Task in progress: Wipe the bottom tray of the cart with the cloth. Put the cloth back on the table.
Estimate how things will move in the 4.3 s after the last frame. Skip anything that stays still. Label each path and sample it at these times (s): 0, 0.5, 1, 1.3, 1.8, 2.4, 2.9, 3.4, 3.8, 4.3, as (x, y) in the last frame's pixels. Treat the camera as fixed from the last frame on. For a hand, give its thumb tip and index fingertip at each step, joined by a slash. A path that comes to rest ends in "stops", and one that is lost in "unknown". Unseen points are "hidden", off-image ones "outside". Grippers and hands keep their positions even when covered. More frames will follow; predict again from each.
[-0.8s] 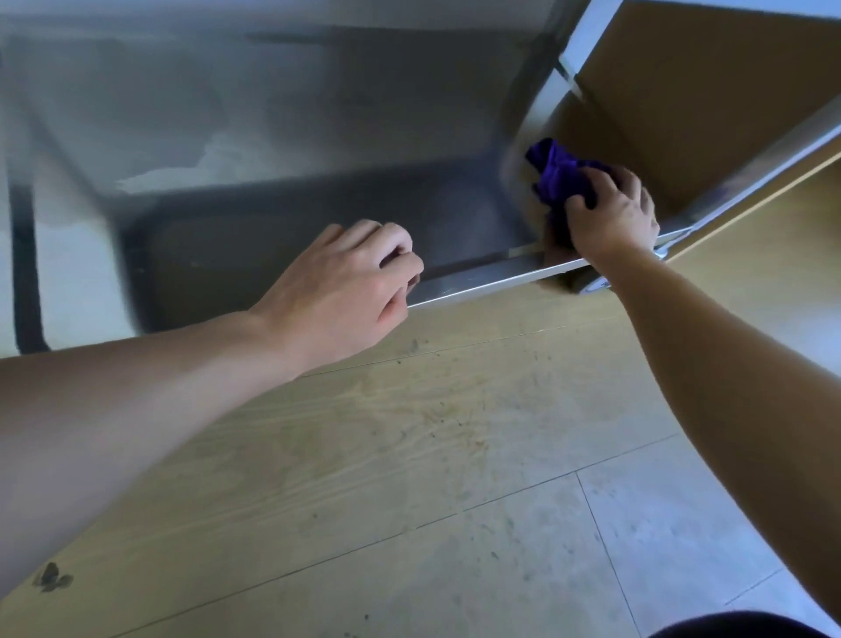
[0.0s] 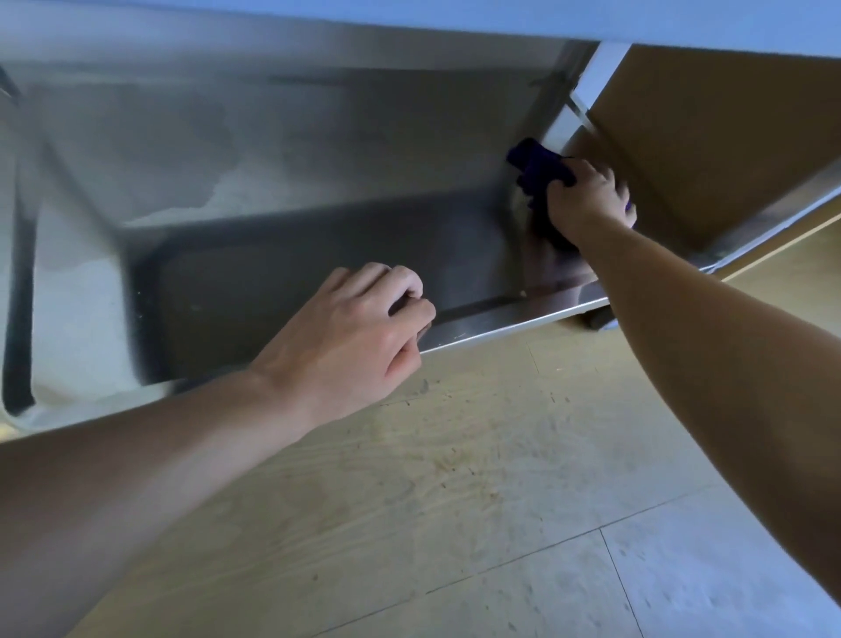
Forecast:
purple cloth: (543, 180) (426, 202) (449, 254) (442, 268) (434, 307) (452, 349) hidden hidden hidden hidden
left hand: (403, 322)/(409, 332) (402, 321)/(410, 323) (395, 295)/(395, 303) (389, 256)/(385, 240) (398, 274)/(410, 241) (411, 327)/(425, 296) unknown
right hand: (559, 186)/(561, 161) (442, 223)/(434, 184) (488, 238)/(526, 237) (479, 262)/(495, 245) (447, 297)/(488, 252) (472, 336)/(514, 330) unknown

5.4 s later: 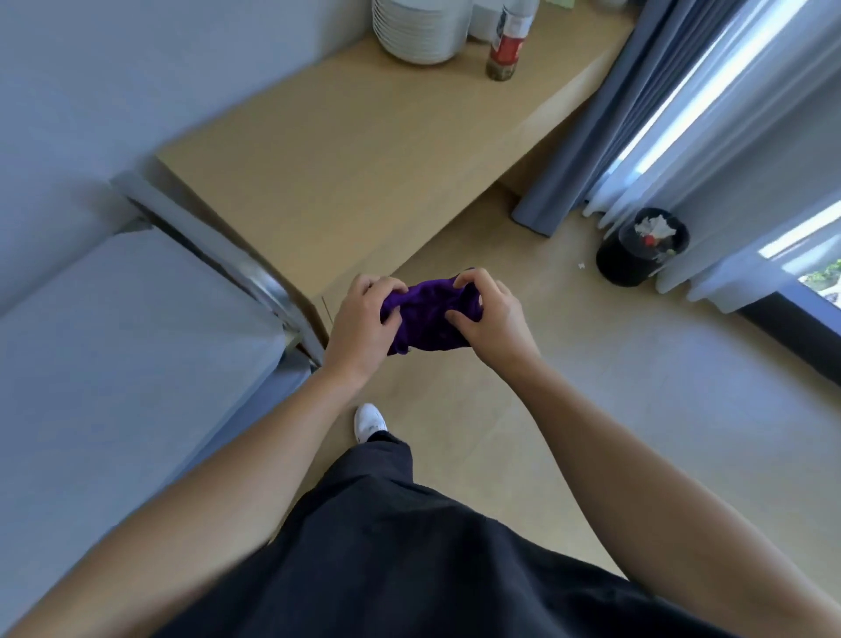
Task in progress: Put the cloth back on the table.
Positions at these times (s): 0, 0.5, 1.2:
purple cloth: (428, 314) (334, 210) (330, 215)
left hand: (396, 306)/(405, 290) (300, 208)/(303, 195) (307, 224)/(295, 214)
right hand: (450, 312)/(456, 289) (352, 202)/(345, 176) (354, 210)/(333, 188)

